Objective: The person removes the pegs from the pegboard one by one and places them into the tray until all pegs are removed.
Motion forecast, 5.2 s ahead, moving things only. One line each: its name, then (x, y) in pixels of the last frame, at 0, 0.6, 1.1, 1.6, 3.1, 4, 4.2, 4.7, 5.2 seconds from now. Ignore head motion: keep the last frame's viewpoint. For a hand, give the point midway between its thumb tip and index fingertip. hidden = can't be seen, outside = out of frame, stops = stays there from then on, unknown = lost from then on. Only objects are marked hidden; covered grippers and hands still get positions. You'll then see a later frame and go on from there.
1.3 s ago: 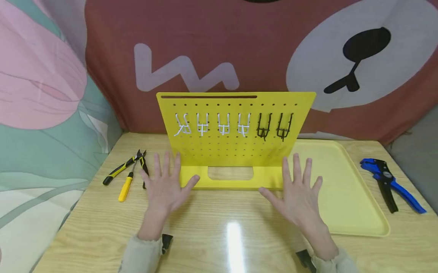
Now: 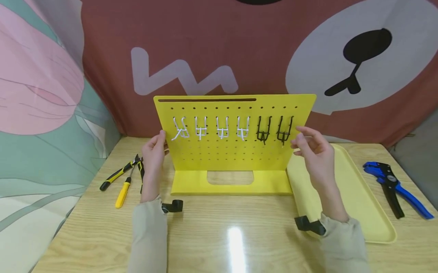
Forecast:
black metal peg hook: (283, 133) (283, 133) (284, 131) (284, 132) (302, 159) (301, 160) stops
right hand: (299, 132) (287, 138) (284, 143) (287, 143) (320, 152) (312, 149) (310, 150) (306, 150) (307, 147)

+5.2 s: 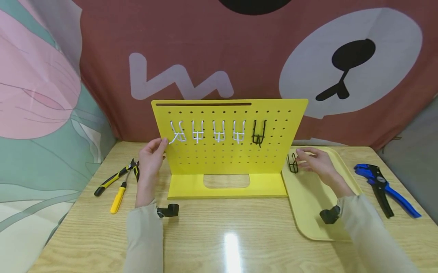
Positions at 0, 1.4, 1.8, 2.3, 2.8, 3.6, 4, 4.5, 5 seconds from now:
black metal peg hook: (259, 136) (259, 136) (259, 133) (259, 134) (258, 135) (264, 154) (280, 167) (307, 159) (317, 158)
right hand: (301, 150) (268, 146) (259, 144) (258, 145) (258, 149) (279, 154) (297, 161) (329, 152) (332, 148)

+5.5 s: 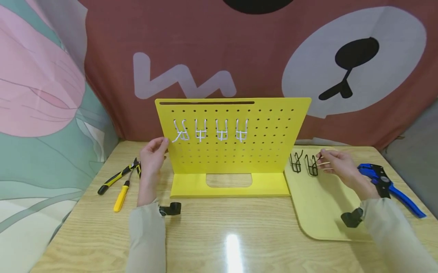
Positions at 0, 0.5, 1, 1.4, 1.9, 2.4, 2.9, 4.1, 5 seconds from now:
white metal peg hook: (241, 132) (241, 132) (241, 132) (241, 132) (241, 132) (241, 132) (241, 132) (241, 132) (246, 150)
right hand: (321, 153) (315, 152) (319, 149) (315, 142) (272, 155) (251, 145) (243, 137) (241, 140) (255, 149)

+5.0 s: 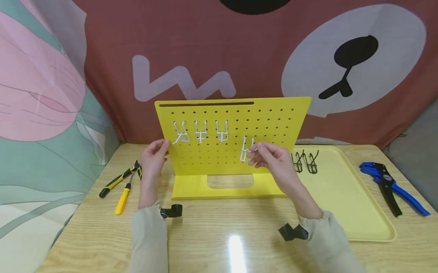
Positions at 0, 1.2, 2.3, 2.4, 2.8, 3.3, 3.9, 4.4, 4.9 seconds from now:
white metal peg hook: (246, 150) (293, 163) (329, 158) (330, 159) (331, 165) (328, 167) (326, 165) stops
right hand: (255, 149) (304, 160) (341, 149) (340, 151) (340, 156) (338, 158) (334, 155) (341, 143) (299, 140)

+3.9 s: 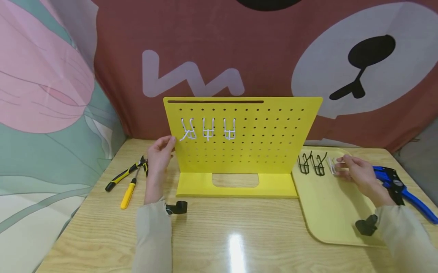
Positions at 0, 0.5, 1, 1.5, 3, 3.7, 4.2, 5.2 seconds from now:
white metal peg hook: (229, 131) (229, 131) (229, 131) (229, 131) (228, 131) (225, 154) (244, 168) (297, 188)
right hand: (343, 158) (351, 145) (308, 141) (261, 142) (226, 143) (233, 148) (254, 162) (307, 181)

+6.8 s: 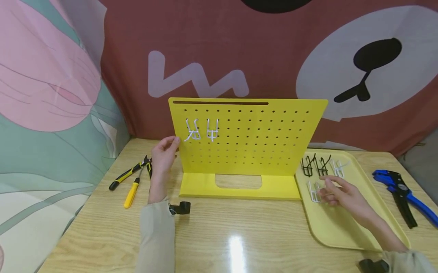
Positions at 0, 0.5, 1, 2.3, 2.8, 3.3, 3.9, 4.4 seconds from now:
right hand: (325, 181) (316, 174) (276, 175) (221, 144) (209, 138) (208, 138) (209, 141) (214, 142)

